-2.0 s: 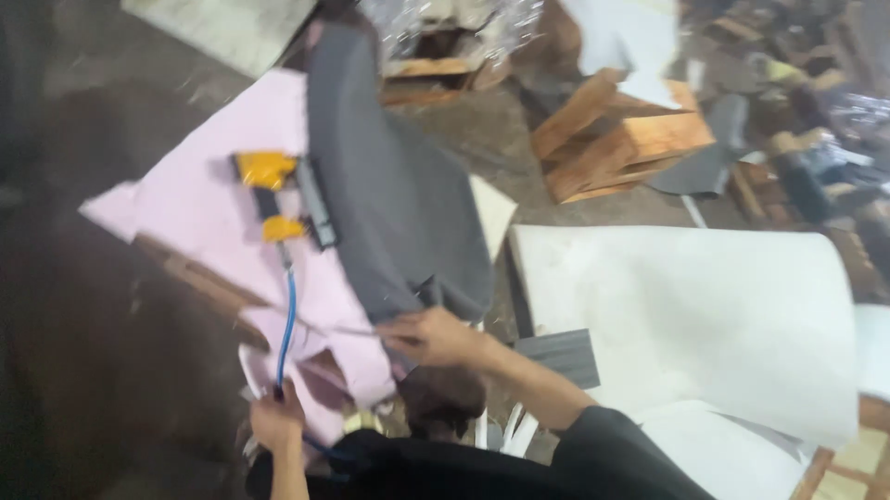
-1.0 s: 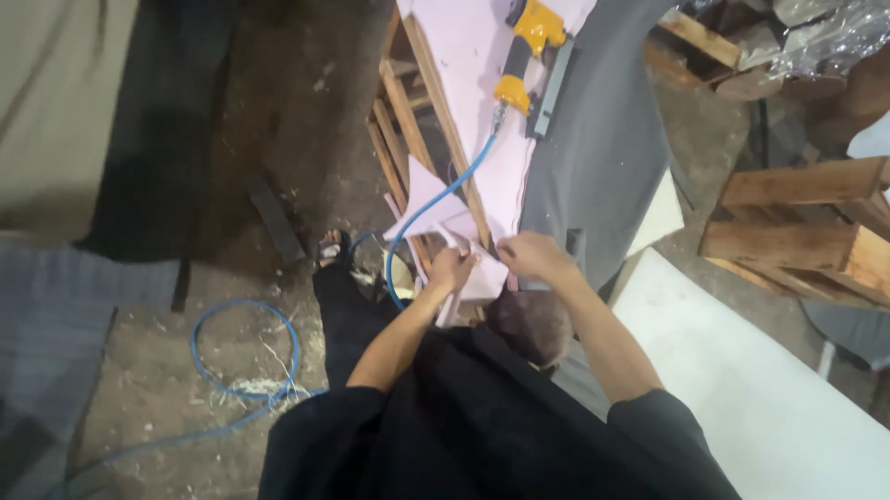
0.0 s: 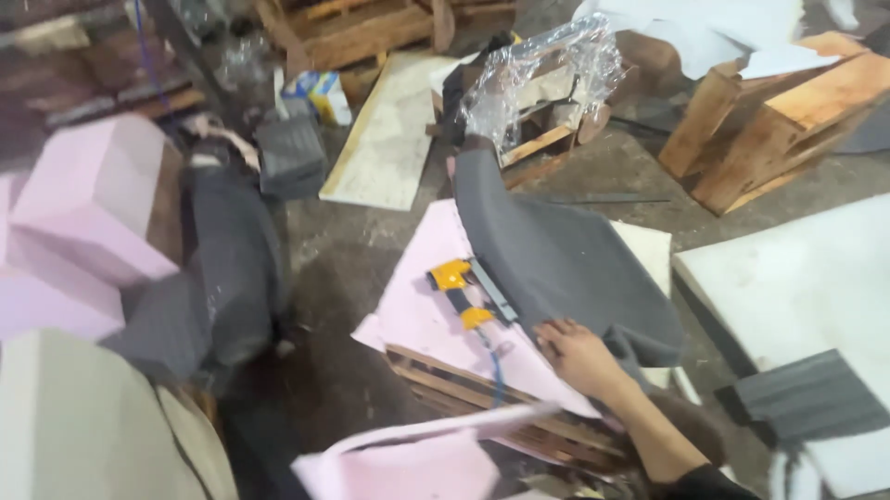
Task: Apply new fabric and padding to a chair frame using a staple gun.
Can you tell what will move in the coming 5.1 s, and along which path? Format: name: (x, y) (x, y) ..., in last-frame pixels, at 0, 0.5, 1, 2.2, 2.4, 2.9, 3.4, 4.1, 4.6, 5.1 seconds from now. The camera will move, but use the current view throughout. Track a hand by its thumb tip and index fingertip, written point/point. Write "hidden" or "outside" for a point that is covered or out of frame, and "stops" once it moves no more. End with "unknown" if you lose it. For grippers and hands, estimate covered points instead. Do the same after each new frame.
yellow pneumatic staple gun: (466, 294) (466, 294) (466, 294) (466, 294) (466, 294) (449, 291) (430, 252) (424, 182) (418, 173) (428, 210)
black hacksaw blade: (442, 355) (389, 321) (424, 314) (403, 286) stops
long pink foam offcut: hidden hidden (213, 410) (309, 195) (329, 193) (417, 167) (433, 166) (437, 150) stops
small pink foam scrap: hidden hidden hidden (241, 185) (283, 300) stops
blue air hose: (498, 382) (498, 382) (498, 382) (498, 382) (498, 382) (498, 382) hidden hidden (383, 162) (400, 166)
right hand: (543, 344)/(539, 331) (372, 337)/(394, 307) (380, 285)/(395, 264) (319, 201)/(325, 190) (341, 186)/(352, 182) (431, 288)/(451, 283) (416, 245)/(439, 253) (417, 169)/(420, 183) (409, 160)/(421, 175) (423, 191)/(414, 209)

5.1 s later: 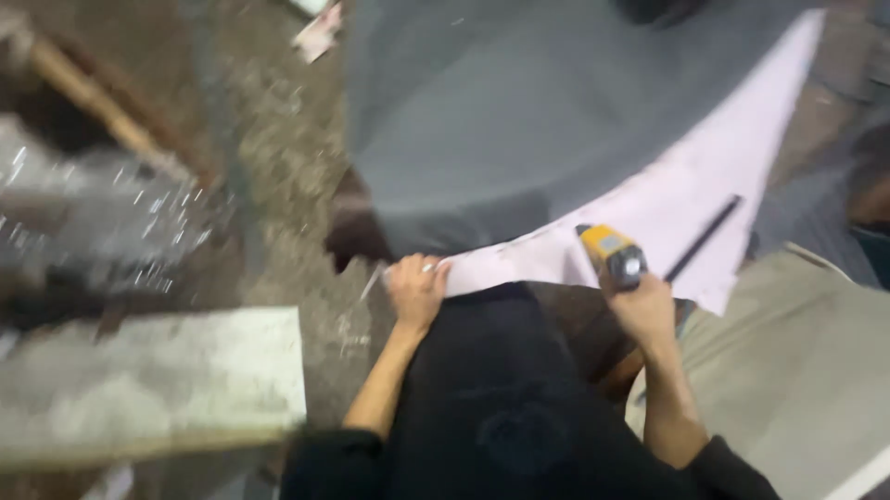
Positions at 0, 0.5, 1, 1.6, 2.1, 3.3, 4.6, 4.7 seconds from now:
yellow pneumatic staple gun: (612, 256) (701, 180) (714, 184) stops
black hacksaw blade: (704, 239) (704, 239) (687, 271) (559, 278) (465, 264) (465, 261) (506, 262) (528, 268)
long pink foam offcut: (438, 275) (458, 274) (459, 273) (434, 284) (416, 284) (425, 293) (443, 299) (444, 295)
blue air hose: (751, 314) (872, 267) stops
left hand: (448, 266)/(437, 265) (447, 260)/(433, 259) (448, 267)/(434, 262) (441, 269)/(427, 267) (439, 272)/(429, 267) (438, 272)/(433, 273) (438, 284)/(432, 287) (441, 285)/(435, 286)
right hand: (602, 272)/(620, 277) (688, 206)/(720, 176) (692, 240)/(718, 231) (588, 318)/(583, 320) (500, 277)/(501, 271) (496, 271)/(499, 265) (545, 272)/(550, 265) (565, 278)/(567, 270)

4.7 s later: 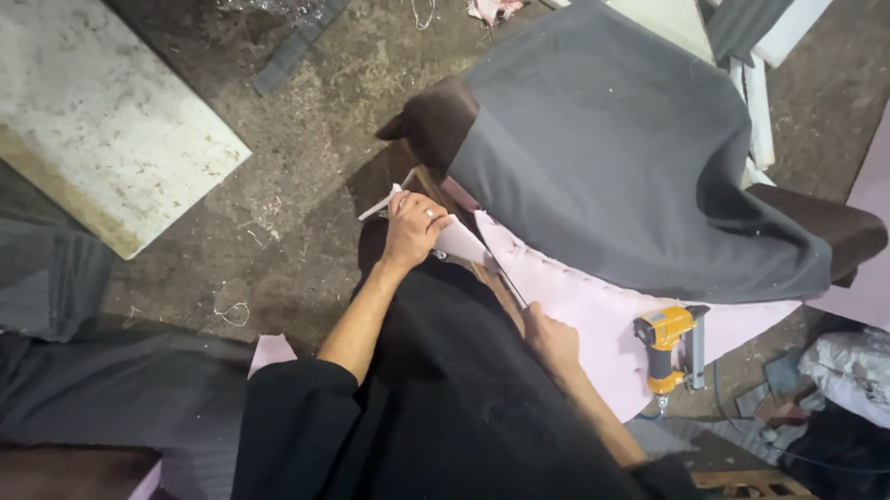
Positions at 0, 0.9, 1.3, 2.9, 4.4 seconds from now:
yellow pneumatic staple gun: (667, 347) (667, 347) (667, 347) outside (755, 257)
black hacksaw blade: (506, 281) (585, 332) (630, 361) hidden (745, 204)
long pink foam offcut: (442, 231) (344, 197) (336, 175) stops
pink fabric cover with gray backing: (626, 160) (626, 160) (619, 179) (614, 350) (588, 298)
blue air hose: (685, 424) (685, 424) (685, 424) (685, 424) (739, 453)
left hand: (451, 220)/(444, 217) (365, 173)/(354, 157) (502, 123)/(476, 90) (596, 443)/(631, 399) (516, 327)/(507, 310)
right hand: (524, 312)/(530, 309) (575, 376)/(579, 366) (625, 393)/(635, 397) (636, 494)/outside (751, 288)/(776, 270)

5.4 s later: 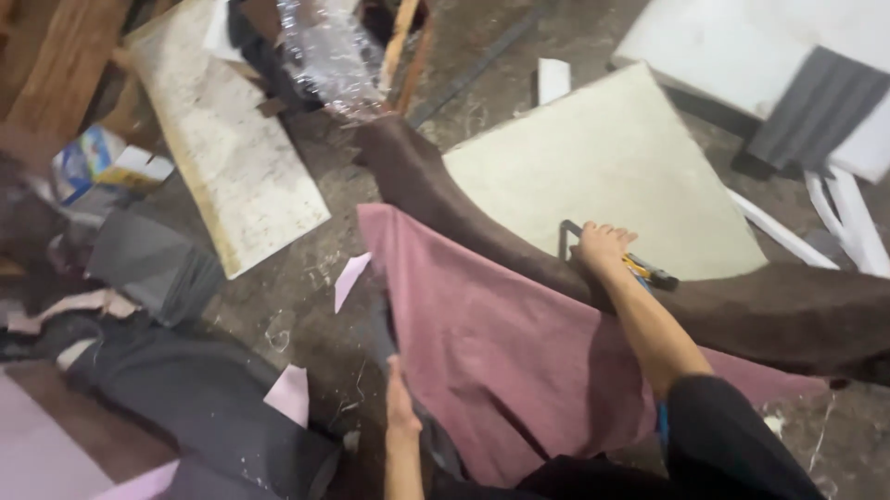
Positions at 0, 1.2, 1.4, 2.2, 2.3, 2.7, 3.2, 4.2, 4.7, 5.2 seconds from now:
yellow pneumatic staple gun: (633, 267) (604, 256) (604, 256) (604, 256) (604, 256) (604, 256) (604, 256) (612, 207) (346, 256) (346, 285)
pink fabric cover with gray backing: (515, 354) (496, 341) (480, 335) (458, 303) (458, 303) (484, 326) (475, 317) (454, 315) (458, 292) (451, 258)
blue air hose: (662, 417) (694, 364) (694, 364) (694, 364) (694, 364) (694, 364) (694, 364) (709, 397) (362, 295) (332, 366)
left hand: (403, 363)/(412, 358) (426, 349)/(432, 337) (406, 317)/(434, 315) (413, 326)/(414, 311) (410, 329)/(412, 314) (400, 313)/(407, 313) (409, 301)/(405, 302) (405, 277)/(411, 287) (423, 263)/(443, 278) (438, 263)/(451, 265)
right hand: (577, 251)/(591, 239) (487, 349)/(498, 330) (488, 302)/(500, 283) (433, 302)/(444, 268) (416, 308)/(433, 272) (406, 307)/(426, 273) (404, 310)/(401, 279) (616, 232)/(638, 221) (351, 259)/(364, 250) (349, 293)/(360, 280)

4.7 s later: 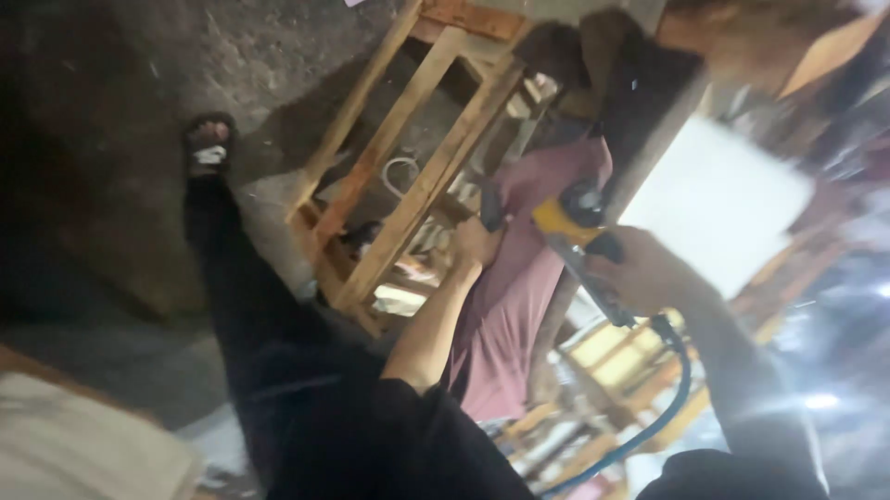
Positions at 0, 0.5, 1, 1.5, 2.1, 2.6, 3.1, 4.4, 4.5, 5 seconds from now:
yellow pneumatic staple gun: (577, 229) (521, 229) (519, 239) (549, 341) (530, 338) (699, 227) (763, 137) (672, 254) (648, 276) (689, 242)
pink fabric cover with gray backing: (515, 285) (544, 257) (535, 247) (572, 285) (549, 259) (550, 259) (564, 229) (553, 264) (554, 262) (552, 281)
blue air hose: (661, 417) (565, 435) (614, 405) (492, 428) (589, 410) (706, 388) (719, 311) (635, 393) (636, 390) (638, 377)
left hand: (511, 216)/(482, 220) (512, 224)/(506, 227) (512, 202)/(495, 211) (610, 178)/(604, 131) (609, 108)/(581, 126) (570, 97)/(566, 95) (642, 126)/(620, 119) (615, 129)/(587, 141) (595, 146)/(575, 154) (558, 119)/(545, 131)
right hand: (596, 265)/(602, 264) (527, 258)/(541, 251) (530, 274)/(543, 270) (528, 358)/(556, 345) (511, 363)/(537, 343) (686, 268)/(687, 272) (750, 167)/(752, 161) (652, 276)/(663, 270) (633, 299)/(642, 296) (682, 273)/(689, 284)

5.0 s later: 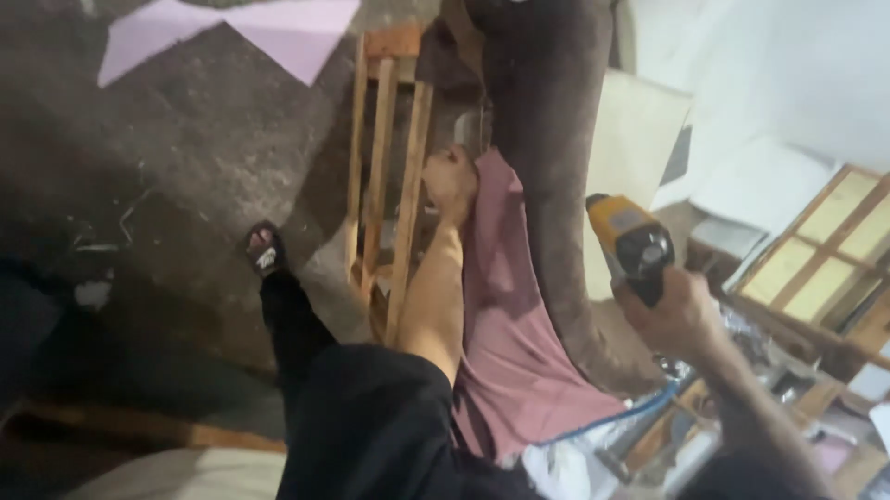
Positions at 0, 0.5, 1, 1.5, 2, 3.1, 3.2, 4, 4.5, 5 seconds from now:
yellow pneumatic staple gun: (630, 243) (449, 160) (446, 183) (480, 254) (681, 375) (608, 306) stops
pink fabric cover with gray backing: (515, 312) (513, 273) (515, 259) (515, 289) (504, 362) (537, 396) (520, 398) (511, 401) (513, 394) (551, 477)
blue air hose: (619, 415) (660, 385) (679, 388) (618, 442) (642, 473) (590, 401) stops
left hand: (455, 146)/(457, 159) (466, 132)/(476, 146) (469, 126)/(484, 137) (474, 127)/(485, 145) (472, 147)/(464, 151) (488, 467)/(507, 432) (446, 488)/(476, 458) outside/(472, 495) outside outside
right hand: (621, 288)/(646, 294) (472, 192)/(508, 178) (480, 216)/(507, 194) (507, 296)/(519, 266) (663, 385)/(675, 372) (557, 416)/(554, 404) (518, 418)/(499, 400) (487, 403)/(479, 393) (493, 386)/(474, 376) outside/(527, 482)

